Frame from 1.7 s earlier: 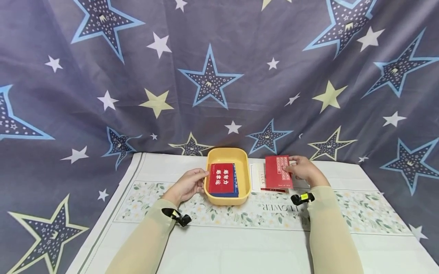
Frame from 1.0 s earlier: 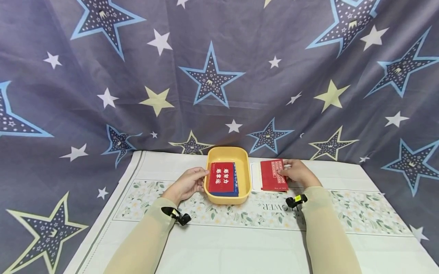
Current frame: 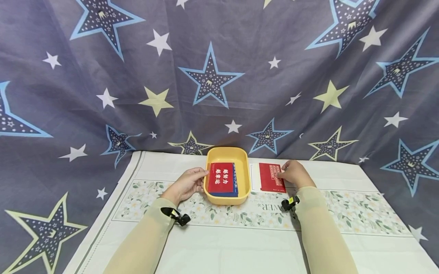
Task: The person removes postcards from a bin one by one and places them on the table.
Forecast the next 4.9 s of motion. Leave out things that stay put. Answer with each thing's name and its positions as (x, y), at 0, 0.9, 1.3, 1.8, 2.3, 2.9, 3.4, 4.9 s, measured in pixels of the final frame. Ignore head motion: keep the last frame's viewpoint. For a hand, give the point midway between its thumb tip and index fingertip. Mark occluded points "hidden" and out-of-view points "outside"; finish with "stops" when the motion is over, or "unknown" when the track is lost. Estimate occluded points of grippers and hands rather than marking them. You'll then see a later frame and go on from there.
red postcard with large white characters: (221, 177) (221, 177) (221, 177) (218, 179) (217, 177) (221, 175) (222, 174) (282, 166)
right hand: (274, 173) (254, 158) (221, 154) (211, 170) (213, 168) (216, 168) (217, 164) (278, 156)

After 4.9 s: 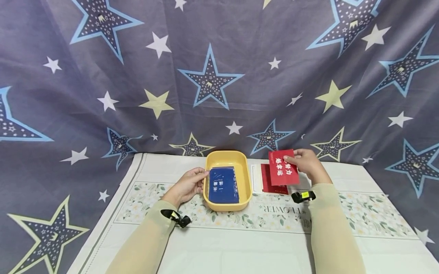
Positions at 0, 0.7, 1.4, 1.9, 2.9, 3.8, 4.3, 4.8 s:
red postcard with large white characters: (284, 167) (278, 177) (275, 178) (274, 179) (265, 182) stops
blue postcard with short text and streaks: (222, 185) (222, 185) (222, 185) (222, 185) (222, 185) (222, 185) (215, 190) (215, 182)
right hand: (280, 157) (276, 169) (276, 173) (277, 171) (250, 159) (219, 169) (219, 176) (222, 163)

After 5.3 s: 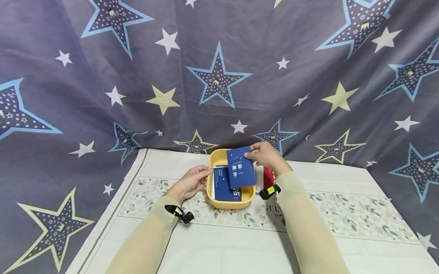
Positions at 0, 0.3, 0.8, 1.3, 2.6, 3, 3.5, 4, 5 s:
blue postcard with short text and streaks: (241, 167) (254, 166) (275, 163) (285, 172) (281, 180) (281, 181) stops
right hand: (240, 154) (253, 149) (276, 147) (285, 162) (283, 174) (283, 167) (268, 156) (235, 157) (221, 172)

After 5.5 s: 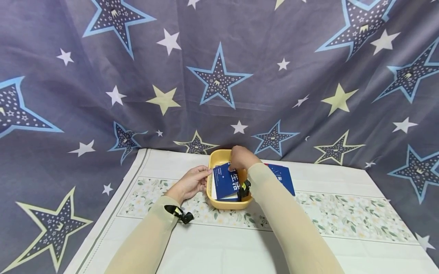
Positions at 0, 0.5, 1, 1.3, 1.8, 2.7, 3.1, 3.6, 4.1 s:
blue postcard with large white characters: (227, 180) (234, 167) (258, 164) (268, 162) (277, 165) (286, 177) (284, 180) stops
right hand: (225, 165) (235, 155) (258, 151) (268, 151) (277, 154) (287, 169) (285, 173) stops

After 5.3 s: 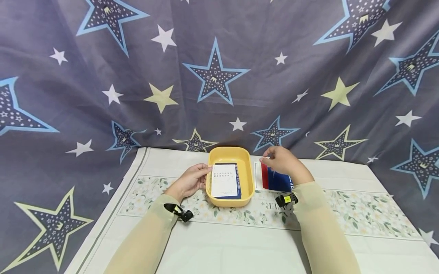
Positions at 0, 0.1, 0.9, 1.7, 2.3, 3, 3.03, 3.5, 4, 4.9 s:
white postcard with small text: (224, 180) (224, 180) (224, 180) (227, 176) (255, 158) (289, 168) (289, 169) (287, 174) (285, 175) (283, 177)
right hand: (256, 159) (253, 159) (223, 169) (228, 167) (255, 149) (289, 160) (289, 161) (287, 169) (286, 170) (286, 174)

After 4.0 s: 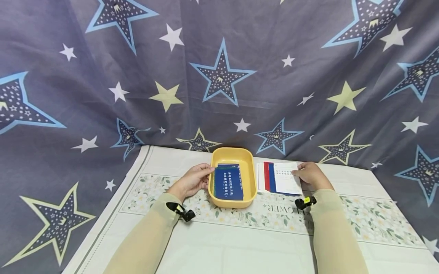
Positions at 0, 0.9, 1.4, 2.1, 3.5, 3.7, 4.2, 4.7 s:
blue postcard with two lines of text: (228, 184) (228, 184) (228, 184) (228, 184) (228, 184) (226, 183) (228, 183) (233, 174)
right hand: (289, 173) (289, 176) (289, 176) (289, 174) (227, 162) (224, 169) (226, 174) (232, 159)

